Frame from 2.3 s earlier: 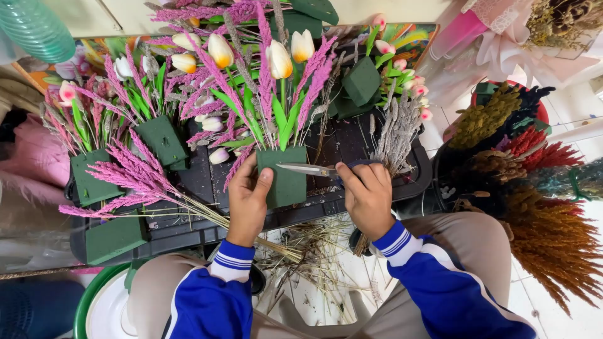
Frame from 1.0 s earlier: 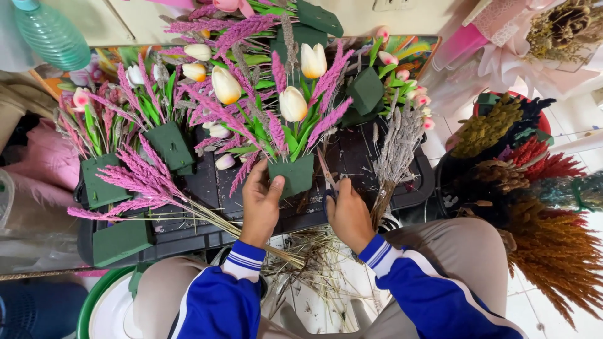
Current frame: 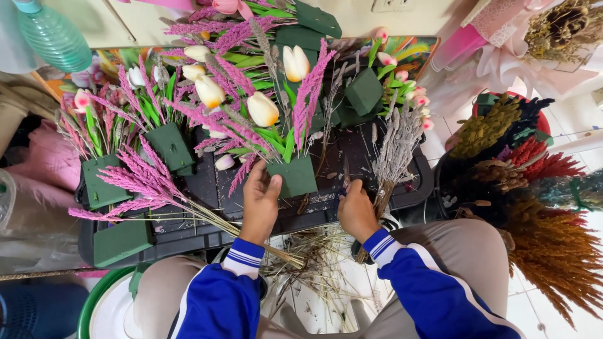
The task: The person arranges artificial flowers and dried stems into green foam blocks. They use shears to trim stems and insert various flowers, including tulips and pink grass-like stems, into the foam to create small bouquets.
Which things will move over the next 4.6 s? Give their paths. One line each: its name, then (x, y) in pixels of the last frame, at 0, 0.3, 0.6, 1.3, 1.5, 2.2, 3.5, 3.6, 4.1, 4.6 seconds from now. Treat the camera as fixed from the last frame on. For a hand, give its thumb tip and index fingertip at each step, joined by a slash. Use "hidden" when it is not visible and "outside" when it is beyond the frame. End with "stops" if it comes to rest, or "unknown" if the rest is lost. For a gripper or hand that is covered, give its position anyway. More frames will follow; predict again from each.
tulip and pink grass bouquet in green foam block: (277, 127) (276, 126) (270, 120) (210, 123) (207, 124) (299, 152) (329, 166) (335, 170) (295, 182) (313, 163)
left hand: (271, 178)/(269, 160) (272, 177)/(268, 159) (269, 176)/(262, 159) (224, 167)/(213, 153) (220, 168)/(209, 153) (285, 185)/(281, 167) (313, 198)/(319, 176) (312, 203)/(322, 187) (287, 203)/(328, 200) (289, 200)/(314, 188)
right hand: (343, 196)/(349, 194) (337, 201)/(347, 195) (338, 202)/(349, 196) (310, 206)/(301, 186) (309, 204)/(306, 190) (331, 188)/(331, 175) (349, 175)/(339, 169) (345, 177)/(336, 169) (328, 209)/(316, 194) (337, 199)/(333, 188)

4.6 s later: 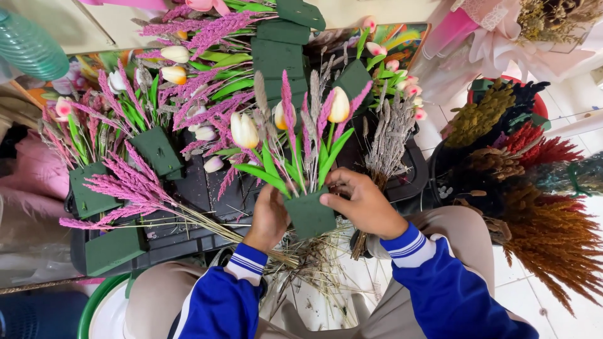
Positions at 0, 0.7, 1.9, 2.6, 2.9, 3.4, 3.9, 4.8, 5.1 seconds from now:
tulip and pink grass bouquet in green foam block: (300, 162) (303, 160) (322, 167) (322, 166) (322, 166) (319, 166) (318, 166) (277, 150) (297, 137)
left hand: (277, 200)/(304, 186) (318, 200)/(314, 185) (332, 211)/(330, 197) (328, 209)/(329, 195) (324, 206)/(325, 190) (320, 206)/(321, 189) (318, 204)/(319, 188) (303, 197)/(284, 180) (314, 211)/(289, 175)
right hand: (324, 198)/(320, 187) (336, 173)/(343, 172) (342, 169)/(342, 177) (338, 174)/(338, 182) (336, 177)/(337, 185) (337, 177)/(337, 187) (333, 178)/(335, 187) (306, 207)/(301, 183) (303, 202)/(304, 168)

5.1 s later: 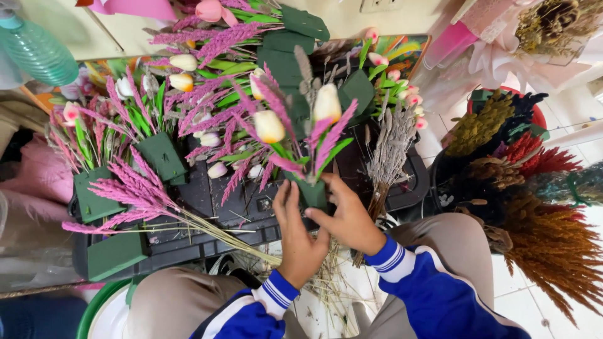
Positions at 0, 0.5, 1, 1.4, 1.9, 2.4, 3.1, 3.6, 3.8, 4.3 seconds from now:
tulip and pink grass bouquet in green foam block: (301, 146) (305, 153) (296, 150) (290, 152) (291, 146) (294, 149) (290, 145) (220, 127) (228, 127) (249, 133)
left hand: (318, 218)/(294, 182) (304, 206)/(287, 179) (298, 200)/(295, 183) (293, 197)/(289, 182) (295, 194)/(290, 178) (294, 196)/(291, 179) (294, 195)/(289, 177) (246, 177)/(235, 160) (250, 179)/(238, 161) (260, 181)/(252, 164)
right hand: (307, 209)/(308, 176) (319, 207)/(314, 170) (324, 202)/(318, 177) (321, 197)/(316, 181) (322, 195)/(315, 184) (321, 201)/(315, 188) (321, 201)/(317, 189) (314, 249)/(322, 252) (313, 247)/(314, 240) (313, 246)/(311, 236)

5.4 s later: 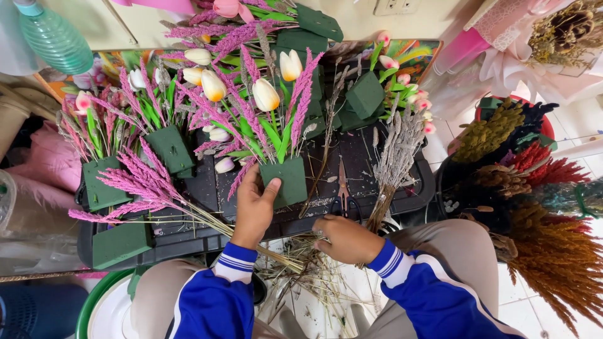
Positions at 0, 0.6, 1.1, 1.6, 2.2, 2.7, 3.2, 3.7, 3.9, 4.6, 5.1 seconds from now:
tulip and pink grass bouquet in green foam block: (269, 127) (274, 129) (277, 131) (277, 131) (278, 131) (279, 131) (281, 131) stops
left hand: (276, 179)/(270, 161) (277, 180)/(272, 162) (280, 182)/(263, 164) (281, 183)/(265, 164) (281, 182)/(268, 162) (282, 183)/(266, 163) (282, 182)/(277, 165) (285, 181)/(280, 163) stops

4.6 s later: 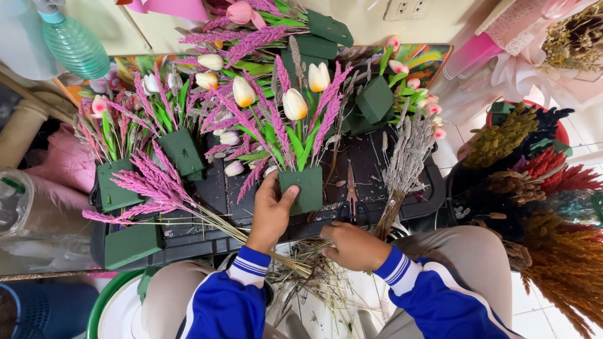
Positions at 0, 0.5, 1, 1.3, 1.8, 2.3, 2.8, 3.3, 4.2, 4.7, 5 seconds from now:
tulip and pink grass bouquet in green foam block: (294, 136) (295, 137) (301, 141) (301, 141) (292, 138) (292, 137) (291, 138) (292, 138) (290, 136) (291, 138) (242, 121)
left hand: (294, 186)/(290, 168) (296, 187)/(292, 168) (299, 188)/(295, 167) (300, 188)/(295, 167) (290, 187)/(286, 167) (290, 185)/(285, 164) (291, 186)/(286, 165) (294, 185)/(289, 164) (288, 185)/(284, 165) (289, 187)/(285, 166) (265, 173)/(255, 151)
right hand: (325, 250)/(323, 237) (325, 250)/(323, 237) (324, 250)/(321, 236) (324, 249)/(321, 236) (325, 249)/(322, 235) (324, 250)/(321, 235) (325, 250)/(322, 237) (324, 251)/(322, 237) (324, 250)/(321, 238) (323, 250)/(321, 237) (327, 236)/(323, 225)

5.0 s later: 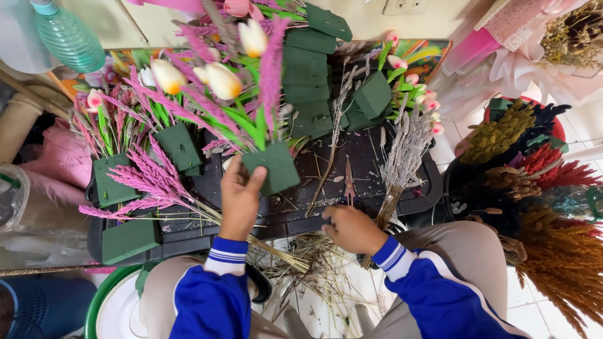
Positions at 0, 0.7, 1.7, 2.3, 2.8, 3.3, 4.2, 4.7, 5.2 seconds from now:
tulip and pink grass bouquet in green foam block: (240, 115) (174, 134) (171, 139) stops
thin bunch of dried grey stems: (335, 137) (341, 141) (317, 160) (291, 162) (314, 165) (322, 164) (319, 165) (329, 169) (318, 169)
left hand: (264, 168)/(253, 145) (197, 161)/(189, 158) (280, 176)/(278, 163) (313, 187)/(311, 181) (314, 189)/(315, 183) (315, 190)/(315, 182) (315, 187)/(314, 181) (325, 194)/(323, 187) (312, 190)/(316, 185)
right hand: (325, 231)/(322, 220) (320, 188)/(321, 182) (314, 237)/(326, 231) (305, 242)/(314, 234) (340, 184)/(341, 182) (342, 210)/(355, 192) (336, 205)/(331, 203) (336, 206)/(334, 206) (338, 200)/(346, 200)

